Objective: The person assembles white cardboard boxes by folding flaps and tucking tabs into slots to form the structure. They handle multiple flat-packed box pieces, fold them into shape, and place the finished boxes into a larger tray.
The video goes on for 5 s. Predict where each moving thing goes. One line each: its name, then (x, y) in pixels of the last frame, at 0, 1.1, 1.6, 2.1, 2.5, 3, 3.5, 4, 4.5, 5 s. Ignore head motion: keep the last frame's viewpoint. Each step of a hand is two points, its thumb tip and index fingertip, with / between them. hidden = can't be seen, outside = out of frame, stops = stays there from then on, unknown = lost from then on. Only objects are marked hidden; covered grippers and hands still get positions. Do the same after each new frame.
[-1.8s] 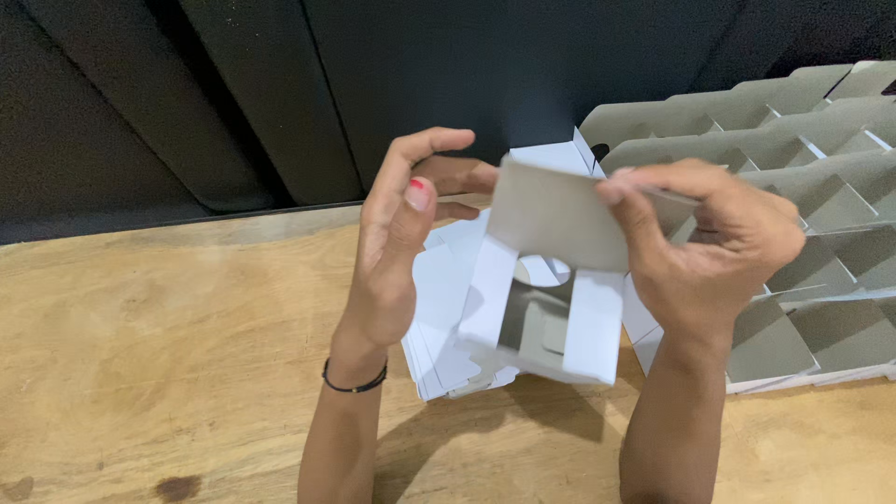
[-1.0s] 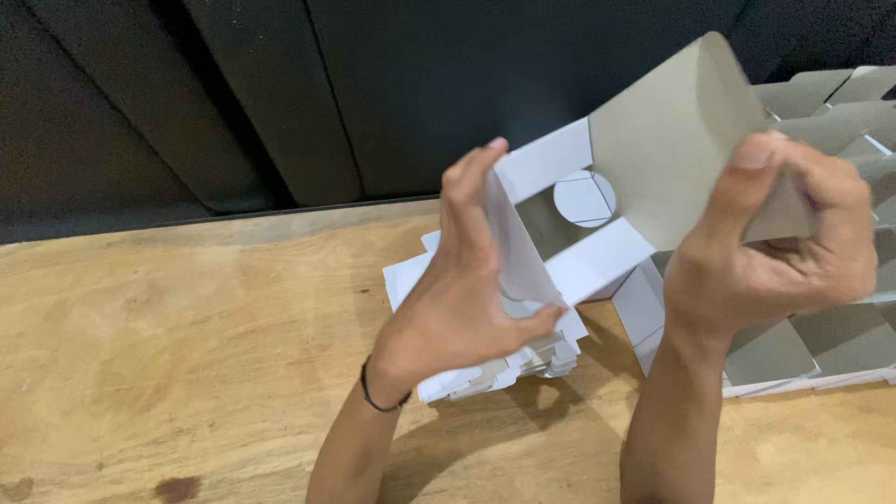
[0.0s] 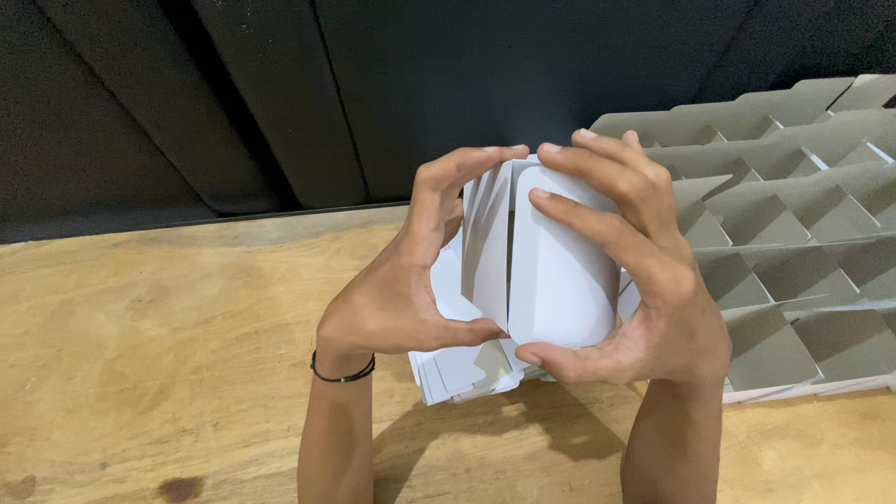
white cardboard box with oval window: (539, 255) (526, 249) (531, 233) (533, 240) (532, 244) (514, 166) (613, 208) (576, 237) (583, 242) (565, 219)
left hand: (515, 329)/(494, 156) (526, 339)/(529, 203) (536, 334)/(527, 187) (554, 326)/(551, 194) (553, 332)/(555, 203) (574, 261)/(501, 154) (506, 229)/(428, 98) (486, 258)/(512, 235) (504, 273)/(522, 254) (518, 298)/(453, 226)
right hand: (517, 356)/(537, 201) (512, 332)/(544, 194) (551, 280)/(556, 152) (565, 250)/(577, 157) (560, 260)/(564, 170) (606, 285)/(617, 118) (732, 208)/(707, 143) (694, 255)/(679, 238) (667, 270)/(683, 247) (643, 267)/(695, 137)

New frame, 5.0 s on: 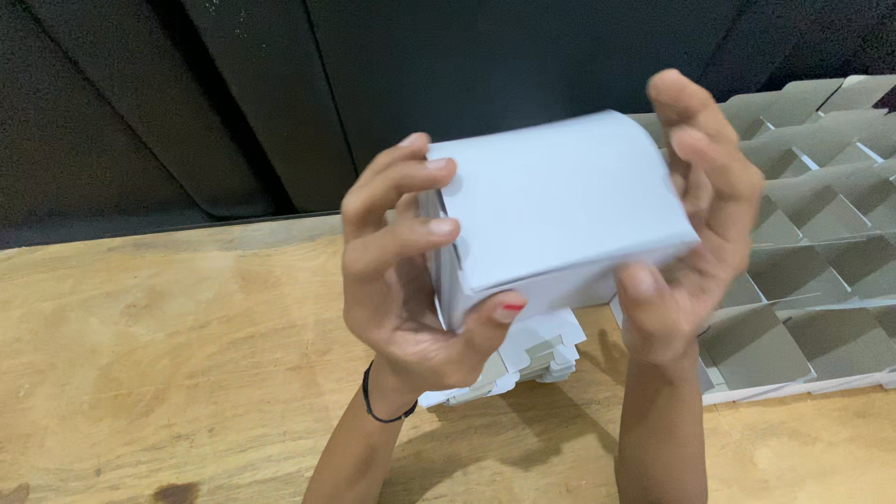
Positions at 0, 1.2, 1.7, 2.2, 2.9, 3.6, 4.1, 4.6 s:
white cardboard box with oval window: (553, 221) (512, 193) (608, 134) (627, 194) (497, 215) (494, 213) (506, 220) (492, 207)
left hand: (507, 300)/(442, 229) (535, 313)/(528, 367) (496, 218)/(391, 159) (476, 268)/(568, 216) (577, 309)/(557, 212) (572, 328)/(518, 282) (561, 321)/(531, 247) (546, 303)/(506, 255)
right hand: (631, 269)/(681, 139) (594, 339)/(655, 186) (705, 257)/(735, 122) (644, 320)/(743, 115) (514, 287)/(582, 164) (541, 325)/(625, 164) (511, 296)/(595, 175) (604, 356)/(633, 113)

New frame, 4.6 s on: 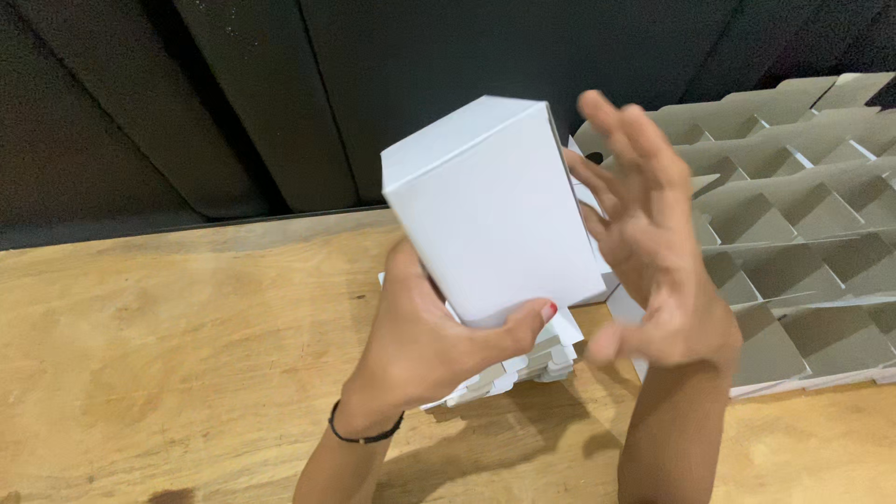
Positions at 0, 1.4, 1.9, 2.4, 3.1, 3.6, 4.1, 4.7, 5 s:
white cardboard box with oval window: (490, 210) (575, 209) (572, 214) (579, 307) (593, 317) (540, 216) (541, 223) (538, 238) (537, 241)
left hand: (546, 307)/(504, 259) (580, 317)/(560, 274) (558, 255)/(510, 299) (548, 346)/(561, 255) (572, 344)/(599, 272) (491, 232)/(465, 162) (495, 232)/(503, 189) (515, 246)/(518, 238) (524, 249)/(527, 243)
right hand: (606, 362)/(633, 116) (695, 251)/(612, 157) (701, 184)/(605, 138) (620, 183)/(546, 202) (680, 169)/(537, 201) (610, 227)/(630, 180) (577, 240)/(589, 198) (545, 249)/(556, 234) (549, 245)/(556, 238)

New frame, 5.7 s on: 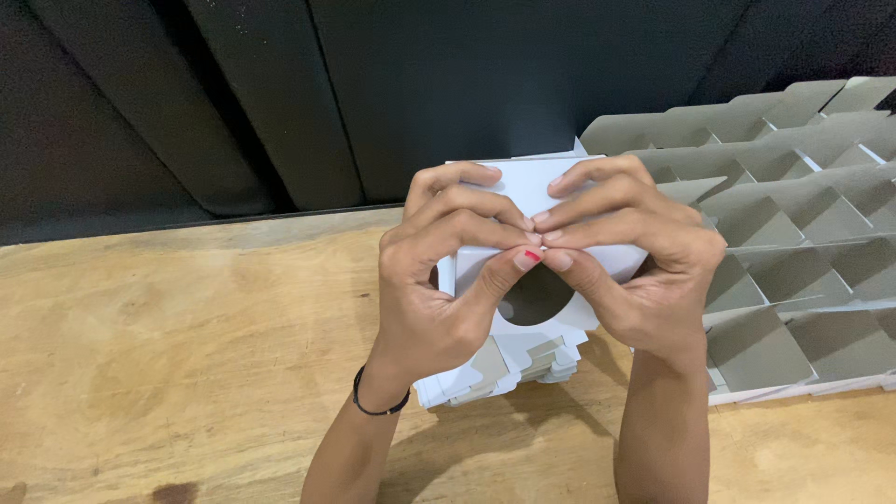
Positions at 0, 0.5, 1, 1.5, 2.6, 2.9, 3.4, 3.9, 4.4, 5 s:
white cardboard box with oval window: (540, 245) (547, 256) (548, 258) (546, 269) (556, 288) (565, 287) (569, 284) (561, 285) (565, 285) (556, 287)
left hand: (534, 245)/(534, 251) (509, 237)/(528, 236) (487, 232)/(527, 234) (458, 236)/(511, 244) (537, 315)/(563, 299) (513, 306)/(537, 277) (504, 304)/(540, 265) (498, 299)/(537, 259) (496, 298)/(540, 257) (496, 289)/(534, 253)
right hand: (543, 247)/(549, 244) (587, 243)/(579, 239) (607, 236)/(601, 238) (654, 246)/(629, 247) (607, 335)/(573, 301) (618, 325)/(561, 304) (612, 319)/(591, 299) (609, 323)/(588, 298) (610, 322)/(574, 294) (608, 321)/(573, 300)

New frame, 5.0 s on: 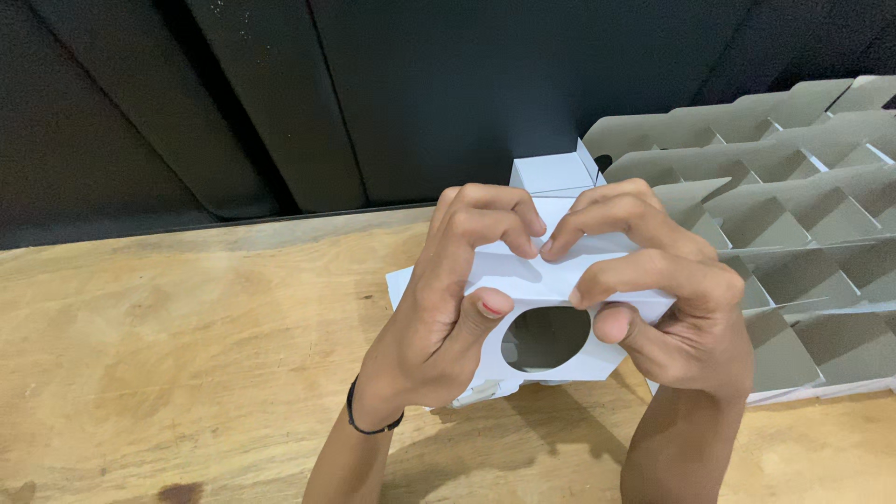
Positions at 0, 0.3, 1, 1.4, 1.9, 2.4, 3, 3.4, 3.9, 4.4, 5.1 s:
white cardboard box with oval window: (554, 288) (557, 285) (576, 273) (561, 274) (564, 263) (538, 222) (541, 224) (539, 223) (544, 240) (549, 238) (618, 310)
left hand: (494, 290)/(533, 254) (464, 268)/(522, 249) (517, 270)/(546, 258) (504, 260)/(527, 252) (556, 292)/(535, 208) (581, 280)/(549, 216) (585, 288)/(555, 229) (572, 282)/(544, 220) (531, 274)/(504, 208) (514, 250)/(496, 189) (634, 339)/(606, 235)
right hand: (607, 323)/(573, 301) (603, 319)/(603, 231) (582, 265)/(577, 238) (576, 282)/(560, 230) (626, 238)/(592, 203) (569, 282)/(559, 268) (578, 294)/(568, 285) (567, 287)/(565, 273) (631, 249)/(612, 212) (606, 248)/(612, 189) (652, 291)/(651, 282)

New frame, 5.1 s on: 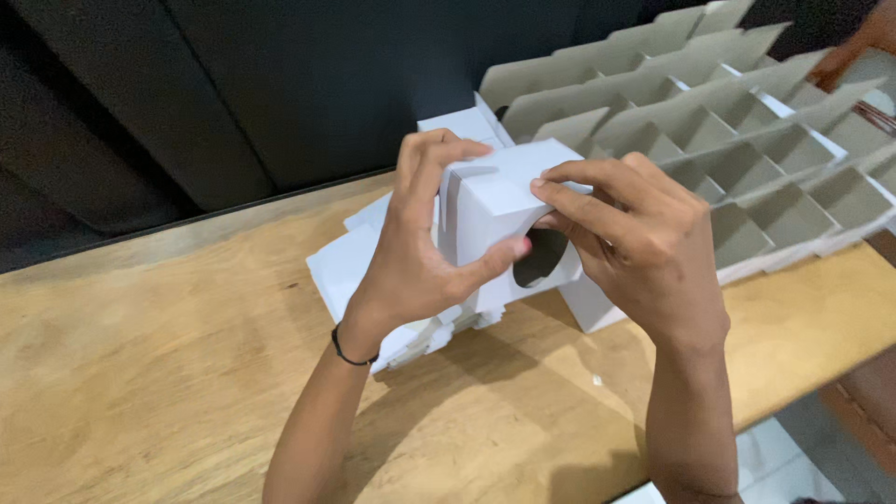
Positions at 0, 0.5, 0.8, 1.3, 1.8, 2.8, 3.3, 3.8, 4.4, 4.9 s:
white cardboard box with oval window: (512, 224) (571, 335) (573, 340) (573, 310) (568, 299) (560, 294) (543, 261) (538, 244) stops
stack of flat white box blanks: (375, 280) (375, 280) (403, 264) (409, 255) (402, 259) (390, 263) (383, 261) stops
left hand: (529, 247)/(487, 153) (500, 386)/(521, 264) (489, 317)/(507, 272) (486, 308)/(500, 280) (483, 309)/(491, 281) (475, 326)/(474, 295) (475, 323)/(471, 295) (491, 331)/(479, 299) (495, 321)/(488, 292) (485, 311)/(490, 251)
right hand: (542, 201)/(537, 190) (609, 316)/(597, 314) (607, 341)/(598, 340) (604, 334)/(584, 325) (598, 321)/(583, 315) (589, 317)/(573, 311) (571, 277)/(558, 275) (562, 261)/(550, 260) (558, 268)/(546, 251) (557, 286)/(542, 242)

